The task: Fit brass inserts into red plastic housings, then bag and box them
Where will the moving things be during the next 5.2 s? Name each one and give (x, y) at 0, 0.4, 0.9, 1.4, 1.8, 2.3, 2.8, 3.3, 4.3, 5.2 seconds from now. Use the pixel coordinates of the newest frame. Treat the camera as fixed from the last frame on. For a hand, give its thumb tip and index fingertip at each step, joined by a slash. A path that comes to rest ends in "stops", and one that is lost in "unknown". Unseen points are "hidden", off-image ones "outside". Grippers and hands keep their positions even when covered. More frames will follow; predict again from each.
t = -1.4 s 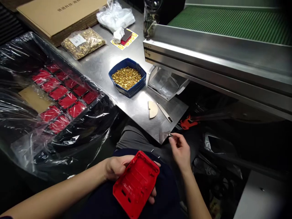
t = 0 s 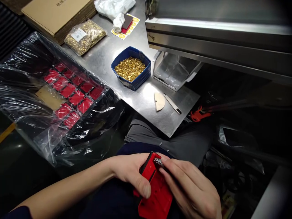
metal nail clipper: (159, 162) (161, 163) (165, 171) (162, 166) (161, 165) (164, 167) (167, 168) (162, 168) (162, 168) (166, 170)
left hand: (148, 202)/(173, 184) (148, 204)/(175, 164) (144, 205)/(173, 165) (149, 202)/(166, 196) (150, 201)/(172, 191) (149, 203)/(173, 192) (146, 206)/(174, 192) (141, 215)/(178, 174) (142, 214)/(176, 171) outside/(177, 162)
right hand: (171, 173)/(164, 163) (169, 177)/(166, 162) (174, 180)/(168, 170) (171, 177)/(164, 165) (172, 176)/(165, 163) (175, 179)/(166, 166) (174, 179)/(169, 167) (170, 179)/(166, 168) (168, 181)/(166, 168) (172, 182)/(170, 171)

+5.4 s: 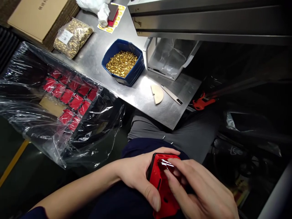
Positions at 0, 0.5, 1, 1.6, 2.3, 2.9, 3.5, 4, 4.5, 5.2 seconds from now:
red and black plastic housing: (163, 185) (165, 184) (165, 185) (166, 185) (164, 176) (165, 176) (166, 177) (164, 173) (164, 172) (164, 176)
metal nail clipper: (167, 164) (168, 163) (169, 163) (177, 162) (170, 171) (164, 178) (165, 176) (164, 173) (159, 174) (164, 174)
left hand: outside/(180, 154) outside/(180, 155) outside/(181, 155) (160, 212)/(183, 155) outside/(171, 154) outside/(173, 154) outside/(175, 154) outside/(170, 152) outside/(168, 152) outside/(169, 150)
right hand: (174, 174)/(171, 164) (175, 174)/(170, 170) (179, 175)/(172, 168) (181, 172)/(179, 163) unknown

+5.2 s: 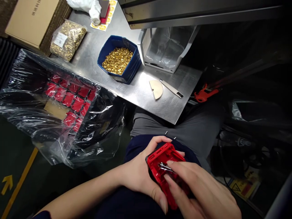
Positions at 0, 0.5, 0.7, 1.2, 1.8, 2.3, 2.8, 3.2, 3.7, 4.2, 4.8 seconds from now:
red and black plastic housing: (167, 170) (164, 191) (163, 190) (164, 190) (165, 190) (162, 186) (161, 163) (150, 138) (144, 119) (153, 119) (133, 111)
metal nail clipper: (166, 168) (174, 163) (171, 162) (170, 163) (198, 146) (182, 119) (184, 119) (171, 121) (167, 96) stops
left hand: outside/(170, 145) (157, 194)/(184, 192) (158, 194)/(182, 200) (157, 195)/(173, 196) (156, 200)/(188, 177) (147, 188)/(181, 160) (146, 158)/(174, 139) (135, 128)/(164, 131) (153, 123)/(146, 109) (141, 117)/(141, 106) (116, 113)/(131, 100)
right hand: (174, 177)/(170, 166) (192, 179)/(178, 168) (190, 183)/(176, 170) (191, 183)/(175, 172) (198, 154)/(195, 143) (179, 120)/(182, 118) (181, 122)/(183, 121) (172, 123)/(172, 123) (162, 102)/(160, 103) (160, 111)/(155, 114) (141, 141)/(136, 120)

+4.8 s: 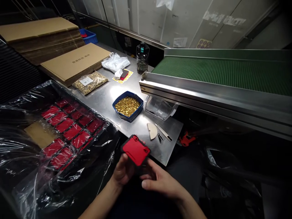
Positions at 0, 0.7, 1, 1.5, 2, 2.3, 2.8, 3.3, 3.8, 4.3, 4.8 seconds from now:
red and black plastic housing: (136, 151) (128, 191) (137, 194) (143, 197) (143, 199) (142, 197) stops
cream half-round felt pad: (152, 131) (155, 146) (151, 204) (150, 211) (152, 216) (151, 214) (154, 203) (153, 202) (151, 199) (149, 199) (144, 198)
left hand: (125, 153)/(135, 140) (126, 176)/(138, 166) (133, 165)/(146, 171) (141, 168)/(152, 178) (142, 169)/(153, 179) (142, 168)/(153, 179) stops
right hand: (143, 183)/(139, 160) (152, 148)/(151, 146) (158, 216)/(155, 214) (159, 218)/(157, 217) outside (158, 218)/(153, 216) (155, 209)/(153, 209) (156, 212)/(154, 212) (155, 215)/(151, 210) (153, 216)/(150, 213) (153, 213)/(152, 213)

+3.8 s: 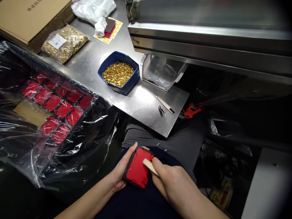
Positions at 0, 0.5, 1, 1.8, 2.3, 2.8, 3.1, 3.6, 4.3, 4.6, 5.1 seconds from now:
red and black plastic housing: (139, 167) (139, 167) (139, 166) (142, 165) (140, 164) (141, 164) (138, 165) (132, 156) (133, 159) (125, 160) (124, 156)
cream half-round felt pad: (151, 166) (149, 167) (144, 166) (151, 174) (155, 170) (153, 172) (161, 131) (140, 98) stops
orange air blow gun: (191, 111) (191, 111) (191, 111) (191, 111) (191, 111) (191, 111) (191, 111) (191, 111) (191, 125) (183, 134) (158, 165)
left hand: (138, 143)/(149, 150) (138, 143)/(149, 151) (138, 142)/(150, 151) (141, 141)/(149, 155) (137, 141)/(147, 150) (138, 141)/(148, 146) (131, 141)/(144, 145) (123, 140)/(134, 137) (125, 138)/(137, 136) (120, 141)/(132, 140) (117, 143)/(126, 138)
right hand: (155, 179)/(151, 176) (153, 181)/(150, 178) (152, 179)/(151, 179) (154, 177)/(151, 178) (155, 173)/(153, 174) (154, 176)/(151, 174) (157, 134)/(157, 135) (170, 124)/(167, 126) (196, 123)/(187, 120) unknown

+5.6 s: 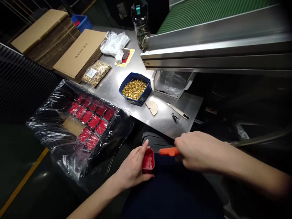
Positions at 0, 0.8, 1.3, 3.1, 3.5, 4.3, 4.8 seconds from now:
red and black plastic housing: (147, 160) (155, 135) (164, 130) (174, 130) stops
orange air blow gun: (198, 151) (225, 129) (200, 121) (210, 114) stops
small clear plastic bag: hidden hidden hidden (175, 88) (184, 116) (226, 156) hidden
left hand: (150, 178)/(147, 143) (152, 122)/(161, 125) (167, 120)/(162, 118) (186, 79)/(181, 85) (192, 117)/(191, 95) (222, 154)/(215, 153) unknown

